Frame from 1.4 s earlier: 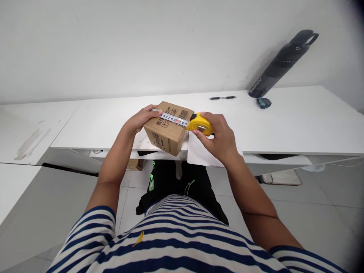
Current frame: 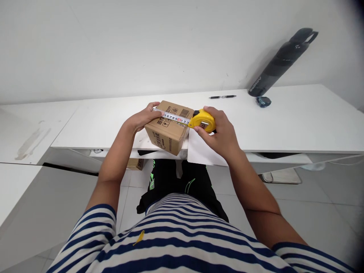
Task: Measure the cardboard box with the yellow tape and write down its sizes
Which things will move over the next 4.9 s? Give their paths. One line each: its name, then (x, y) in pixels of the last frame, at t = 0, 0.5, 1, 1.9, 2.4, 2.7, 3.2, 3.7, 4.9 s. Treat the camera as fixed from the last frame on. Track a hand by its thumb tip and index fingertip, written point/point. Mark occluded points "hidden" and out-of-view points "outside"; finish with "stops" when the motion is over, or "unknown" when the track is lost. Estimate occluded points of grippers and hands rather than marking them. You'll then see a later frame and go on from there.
brown cardboard box with yellow tape: (169, 127) (169, 128) (168, 130) (163, 123) (163, 122) (160, 126) (155, 130) (162, 127) (162, 120)
yellow tape measure: (203, 121) (203, 121) (207, 139) (170, 138) (217, 124) (199, 112) (175, 122) (193, 111) (196, 156)
left hand: (165, 113)/(161, 104) (165, 113)/(164, 108) (157, 92)/(154, 93) (171, 99)/(172, 100) (151, 123)/(151, 104) (135, 133)/(134, 118) (156, 115)/(148, 123) (148, 115)/(148, 123) (197, 168)/(201, 149)
right hand: (195, 128)/(202, 108) (195, 129)/(203, 108) (196, 147)/(211, 124) (163, 143)/(166, 122) (207, 128)/(225, 115) (190, 115)/(204, 105) (172, 134)/(174, 112) (191, 121)/(188, 102) (198, 172)/(203, 149)

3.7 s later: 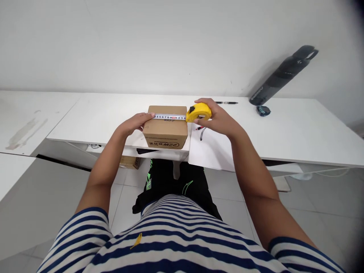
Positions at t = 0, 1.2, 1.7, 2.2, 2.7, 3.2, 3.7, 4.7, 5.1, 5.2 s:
yellow tape measure: (199, 113) (200, 158) (200, 148) (200, 146) (200, 145) (200, 145) (200, 145) (201, 145) (201, 150) (201, 149)
red pen: (201, 127) (201, 127) (202, 119) (211, 124) (210, 124) (210, 125) (211, 125) (212, 124) (206, 126) (204, 124)
left hand: (153, 113)/(151, 121) (201, 169)/(205, 151) (205, 158)/(201, 145) (205, 154)/(202, 142) (205, 154)/(202, 142) (206, 154)/(201, 142) (206, 153)/(202, 142) (207, 154)/(201, 142) (206, 158)/(200, 145) (206, 159)/(199, 146)
right hand: (196, 123)/(195, 104) (202, 173)/(208, 151) (211, 120)/(207, 118) (198, 117)/(197, 128) (196, 122)/(202, 130) (197, 122)/(202, 130) (197, 122)/(203, 130) (199, 122)/(203, 130) (209, 123)/(207, 119) (209, 124)/(208, 118)

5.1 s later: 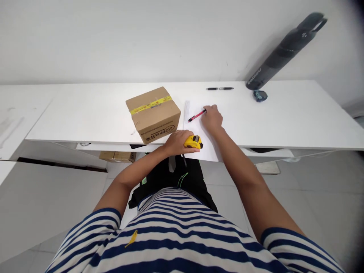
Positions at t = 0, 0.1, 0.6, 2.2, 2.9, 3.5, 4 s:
brown cardboard box with yellow tape: (154, 115) (154, 115) (154, 115) (154, 115) (159, 125) (160, 123) (162, 119)
yellow tape measure: (193, 142) (193, 141) (191, 126) (215, 103) (196, 107) (154, 150) (160, 141)
red pen: (197, 115) (196, 114) (195, 123) stops
left hand: (198, 150)/(192, 136) (198, 151)/(191, 138) (190, 141)/(185, 113) (121, 107)/(115, 115) (141, 114)/(134, 125) (164, 99)/(158, 106) (160, 91)/(158, 99)
right hand: (201, 111)/(199, 107) (201, 113)/(200, 106) (190, 141)/(181, 132) (208, 114)/(217, 86) (191, 118)/(199, 95) (133, 159)/(135, 138) (148, 147)/(146, 131)

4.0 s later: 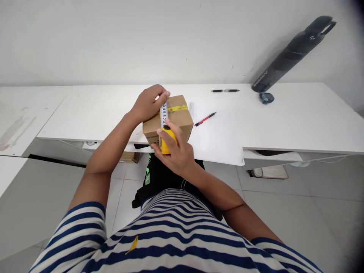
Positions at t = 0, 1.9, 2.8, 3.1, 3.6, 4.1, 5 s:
brown cardboard box with yellow tape: (169, 120) hidden (155, 113) stops
yellow tape measure: (168, 140) (194, 101) (198, 153) (191, 147) (194, 144) (196, 147) (196, 147)
right hand: (156, 146)/(156, 130) (194, 109)/(194, 88) (192, 164)/(218, 150) (199, 158)/(202, 139) (208, 114)/(206, 112) (192, 114)/(197, 125) (193, 118)/(196, 127)

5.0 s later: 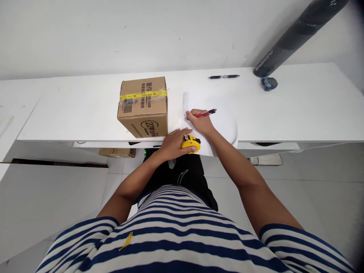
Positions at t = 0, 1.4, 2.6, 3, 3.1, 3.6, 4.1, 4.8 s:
yellow tape measure: (191, 143) (191, 143) (178, 151) (173, 135) (168, 136) (188, 86) (182, 88) (151, 129)
red pen: (202, 114) (204, 114) (188, 117) stops
left hand: (195, 148)/(192, 131) (196, 149)/(193, 132) (188, 160)/(181, 140) (145, 144)/(156, 123) (151, 147)/(147, 136) (119, 98)/(113, 105) (121, 97)/(117, 108) (150, 76)/(143, 87)
right hand: (187, 112)/(190, 121) (187, 113)/(192, 122) (191, 120)/(191, 101) (163, 149)/(178, 125) (162, 151)/(171, 128) (185, 100)/(193, 63) (178, 102)/(187, 77) (128, 146)/(143, 116)

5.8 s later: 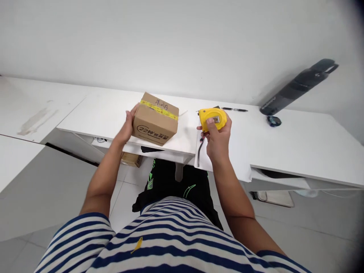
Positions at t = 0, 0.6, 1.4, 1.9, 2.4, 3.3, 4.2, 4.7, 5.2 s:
brown cardboard box with yellow tape: (168, 122) (161, 120) (164, 122) (166, 116) stops
yellow tape measure: (213, 119) (178, 122) (196, 110) (205, 131) (190, 146) (195, 154) stops
red pen: (203, 135) (203, 135) (203, 135) (203, 135) (203, 135) (224, 136) stops
right hand: (207, 118)/(218, 110) (174, 136)/(177, 112) (194, 117)/(195, 98) (200, 140)/(217, 124) (208, 147)/(201, 135) (212, 125)/(206, 134) (204, 131)/(209, 140) (205, 132)/(211, 141) (207, 131)/(211, 140)

